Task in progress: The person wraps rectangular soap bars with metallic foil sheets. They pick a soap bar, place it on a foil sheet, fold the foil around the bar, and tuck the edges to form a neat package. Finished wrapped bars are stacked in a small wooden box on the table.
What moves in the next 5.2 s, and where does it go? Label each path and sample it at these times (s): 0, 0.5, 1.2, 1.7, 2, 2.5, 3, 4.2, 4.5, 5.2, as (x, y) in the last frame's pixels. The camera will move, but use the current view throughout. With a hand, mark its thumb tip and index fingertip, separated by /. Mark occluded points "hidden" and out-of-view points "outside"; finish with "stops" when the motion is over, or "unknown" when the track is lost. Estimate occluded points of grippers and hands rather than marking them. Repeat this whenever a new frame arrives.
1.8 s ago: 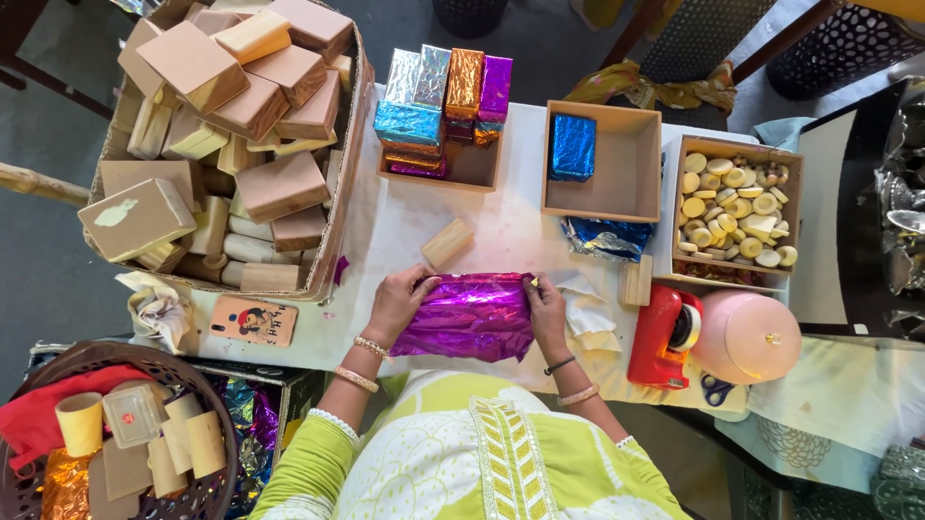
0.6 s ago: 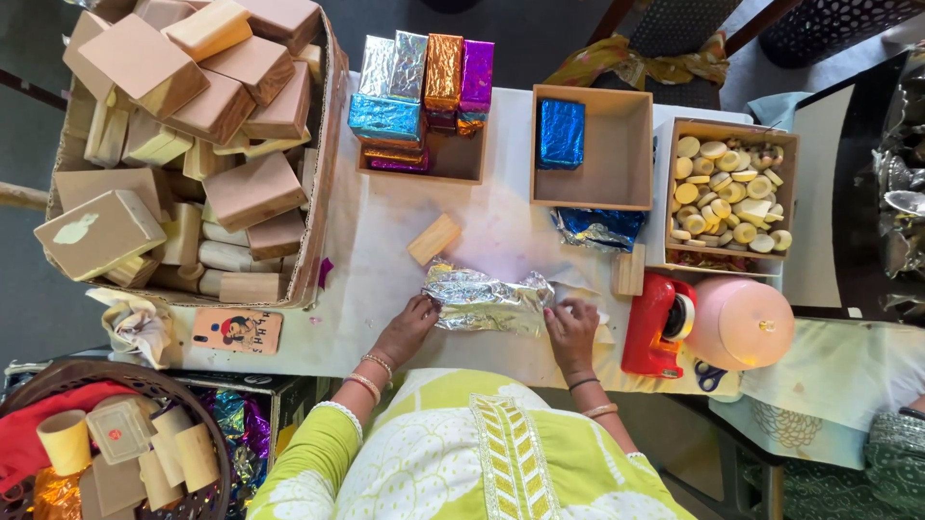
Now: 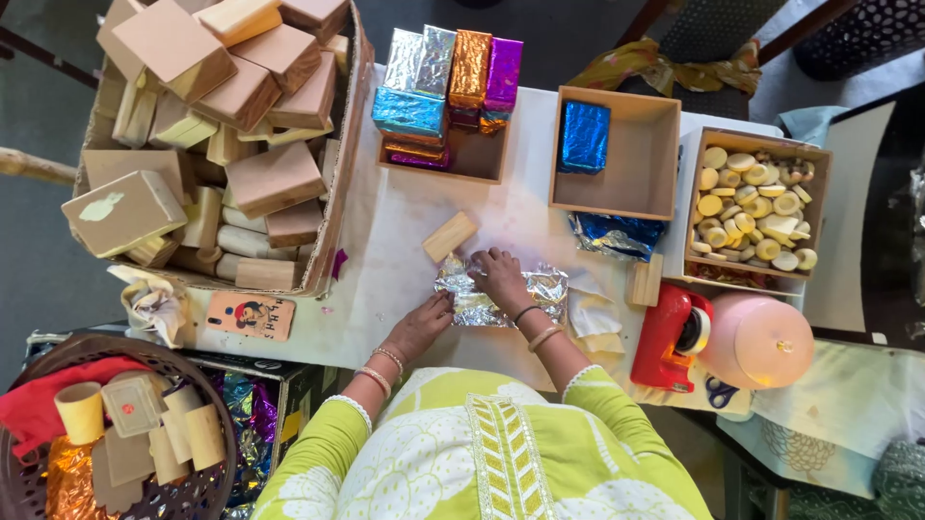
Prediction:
purple and silver foil sheet: (499, 296) (491, 305) (496, 297) (495, 301) (478, 297) (465, 295) (469, 263) (479, 267) stops
small tan rectangular soap bar: (449, 235) (449, 235) (449, 235) (449, 235) (449, 235) (452, 241) (499, 248) (495, 262) stops
left hand: (441, 321)/(448, 314) (446, 323)/(448, 308) (437, 312)/(439, 300) (482, 333)/(497, 301) (473, 332)/(487, 300) (489, 325)/(515, 315) (485, 295)/(502, 284) (488, 297)/(472, 254) (496, 293)/(477, 244) (492, 294)/(483, 242)
right hand: (470, 274)/(475, 258) (471, 262)/(473, 250) (524, 312)/(542, 276) (525, 295)/(535, 264) (498, 257)/(495, 236) (469, 247)/(451, 222) (492, 256)/(497, 243) (488, 293)/(506, 252) (491, 292)/(505, 254) (528, 258)/(537, 264)

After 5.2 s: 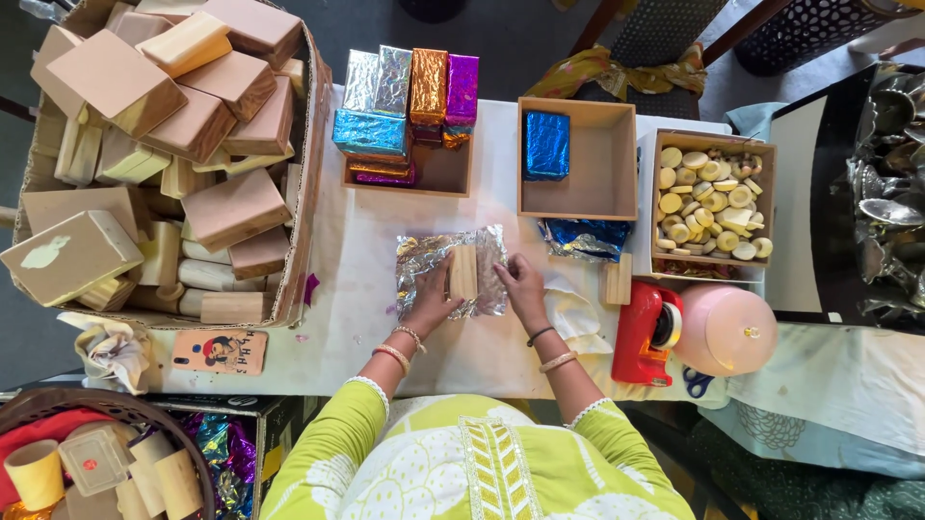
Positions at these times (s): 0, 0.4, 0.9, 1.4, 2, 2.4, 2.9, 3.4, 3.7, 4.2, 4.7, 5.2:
purple and silver foil sheet: (449, 273) (438, 270) (438, 263) (459, 272) (475, 280) (479, 282) (479, 280) (480, 286) (479, 284) (481, 265) (477, 263) (478, 257)
left hand: (462, 303)/(450, 252) (460, 303)/(448, 253) (450, 281)/(459, 262) (449, 264)/(450, 219) (459, 275)/(466, 244) (454, 268)/(477, 248) (455, 264)/(474, 254) (454, 265)/(473, 254) (452, 266)/(471, 254) (448, 265)/(469, 251) (449, 293)/(469, 262) (450, 250)/(448, 248)
right hand: (495, 265)/(505, 270) (453, 274)/(452, 265) (450, 285)/(445, 272) (467, 290)/(455, 268) (486, 285)/(472, 260) (493, 295)/(485, 274) (504, 287)/(496, 270) (523, 290)/(518, 276) (477, 336)/(480, 303) (503, 280)/(499, 265) (504, 259)/(512, 260) (509, 256)/(514, 253)

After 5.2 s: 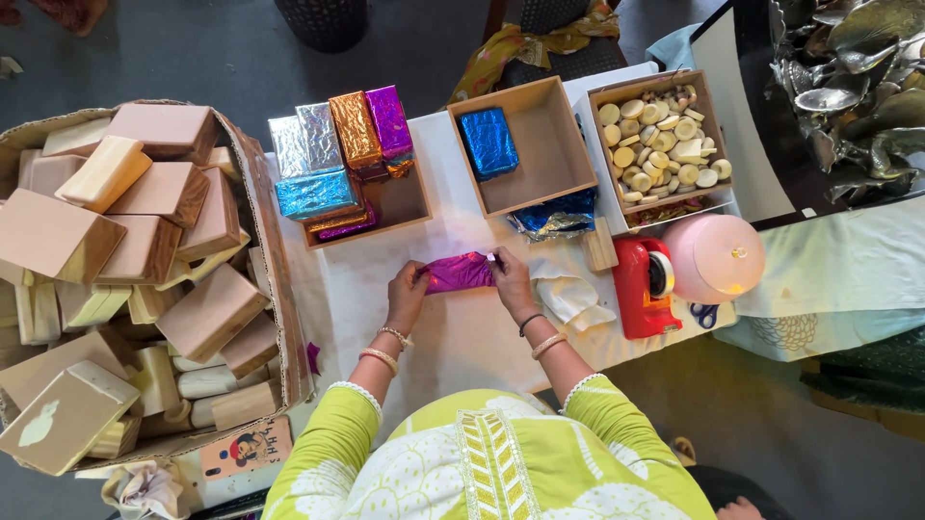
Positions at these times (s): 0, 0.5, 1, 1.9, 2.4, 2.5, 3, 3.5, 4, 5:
left hand: (430, 273)/(428, 272) (418, 276)/(420, 274) (433, 277)/(444, 268) (439, 279)/(436, 265) (437, 271)/(427, 270) (436, 269)/(426, 270) (436, 270)/(428, 271) (439, 273)/(432, 273) (440, 274)/(432, 275) (431, 294)/(425, 285)
right hand: (487, 260)/(491, 256) (496, 256)/(499, 247) (494, 259)/(486, 258) (488, 271)/(482, 259) (481, 264)/(493, 266) (482, 264)/(493, 265) (485, 262)/(499, 269) (496, 253)/(504, 259) (503, 254)/(506, 248) (461, 268)/(462, 257)

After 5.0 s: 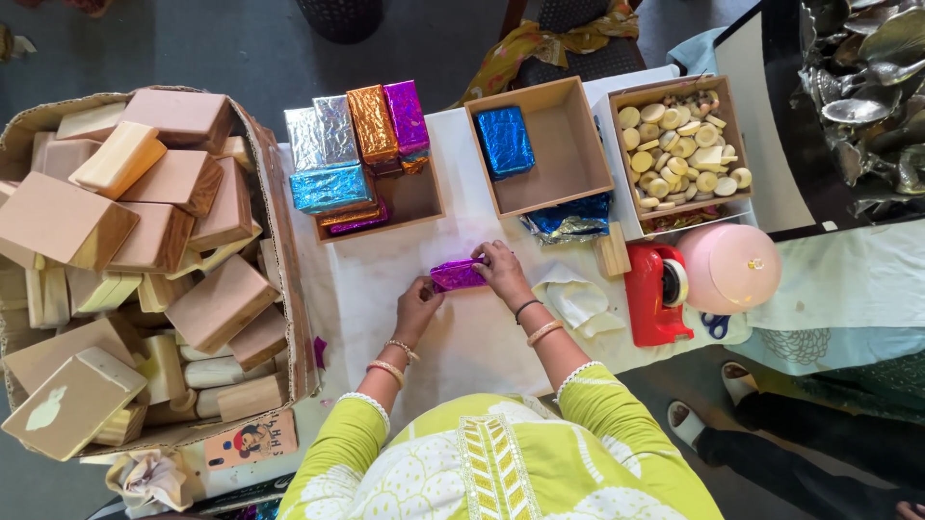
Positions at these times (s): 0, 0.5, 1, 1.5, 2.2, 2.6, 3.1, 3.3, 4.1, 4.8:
purple and silver foil sheet: (460, 274) (458, 275) (466, 273) (474, 274) (494, 269) (493, 265) (492, 263) (492, 263) (493, 264) (490, 270)
piece of clear tape: hidden hidden hidden hidden hidden hidden hidden (676, 316) (676, 332) (520, 285)
left hand: (442, 292)/(436, 283) (451, 288)/(432, 259) (451, 268)/(457, 263) (463, 276)/(474, 265) (472, 276)/(481, 266) (464, 271)/(478, 263) stops
right hand: (474, 268)/(475, 257) (474, 267)/(476, 257) (477, 266)/(476, 256) (479, 261)/(478, 254) (511, 249)/(513, 241) (684, 299)/(686, 298) (679, 317)/(683, 315) (681, 319)/(684, 317) (679, 334)/(681, 334) (516, 290)/(519, 288)

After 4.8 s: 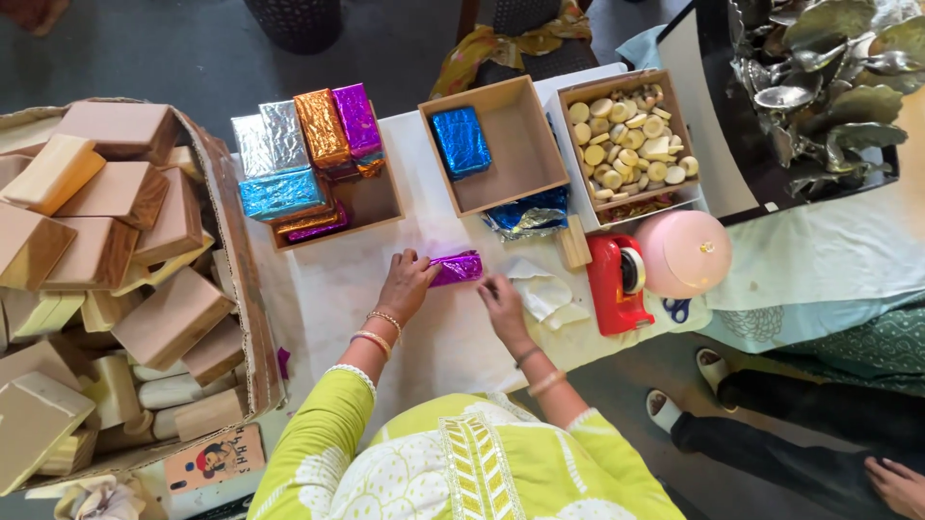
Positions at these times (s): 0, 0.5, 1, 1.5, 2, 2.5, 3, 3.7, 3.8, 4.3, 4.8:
purple and silver foil sheet: (452, 269) (439, 274) (442, 271) (446, 269) (449, 268) (453, 266) (434, 261) stops
piece of clear tape: (483, 282) (438, 264) hidden hidden hidden hidden hidden hidden hidden hidden hidden
left hand: (424, 277)/(438, 265) (425, 278)/(436, 268) (422, 278)/(435, 266) (424, 276)/(438, 265) (428, 277)/(438, 265) (444, 290)/(433, 259) (440, 279)/(422, 248) (437, 268)/(428, 253) (438, 270)/(428, 253) (433, 260)/(429, 253) (433, 256)/(429, 252)
right hand: (479, 286)/(483, 285) (442, 261)/(449, 259) (442, 260)/(459, 250) (455, 263)/(455, 253) (461, 240)/(474, 244) (467, 291)/(468, 292) (440, 270)/(439, 243) (436, 263)/(438, 247) (436, 261)/(441, 247) (443, 258)/(446, 240) (443, 259)/(451, 241)

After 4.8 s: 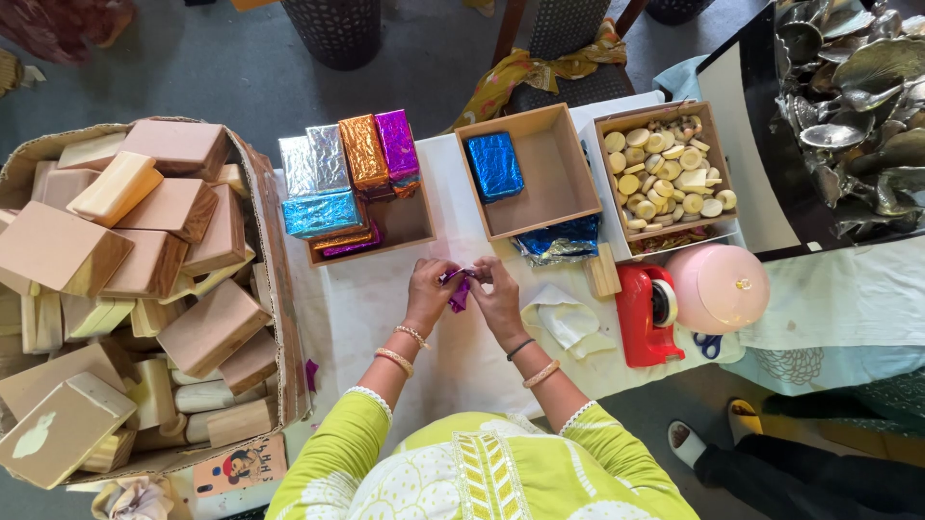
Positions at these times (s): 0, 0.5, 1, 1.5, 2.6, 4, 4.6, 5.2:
left hand: (459, 275)/(456, 271) (450, 272)/(451, 259) (453, 291)/(444, 286) (452, 295)/(454, 280) (449, 307)/(457, 291) (448, 305)/(457, 281) (446, 299)/(461, 277) (444, 298)/(462, 283)
right hand: (469, 279)/(478, 262) (466, 285)/(468, 270) (468, 285)/(460, 271) (467, 280)/(465, 261) (467, 285)/(458, 267) (466, 283)/(462, 277) (477, 300)/(464, 283) (523, 306)/(528, 290)

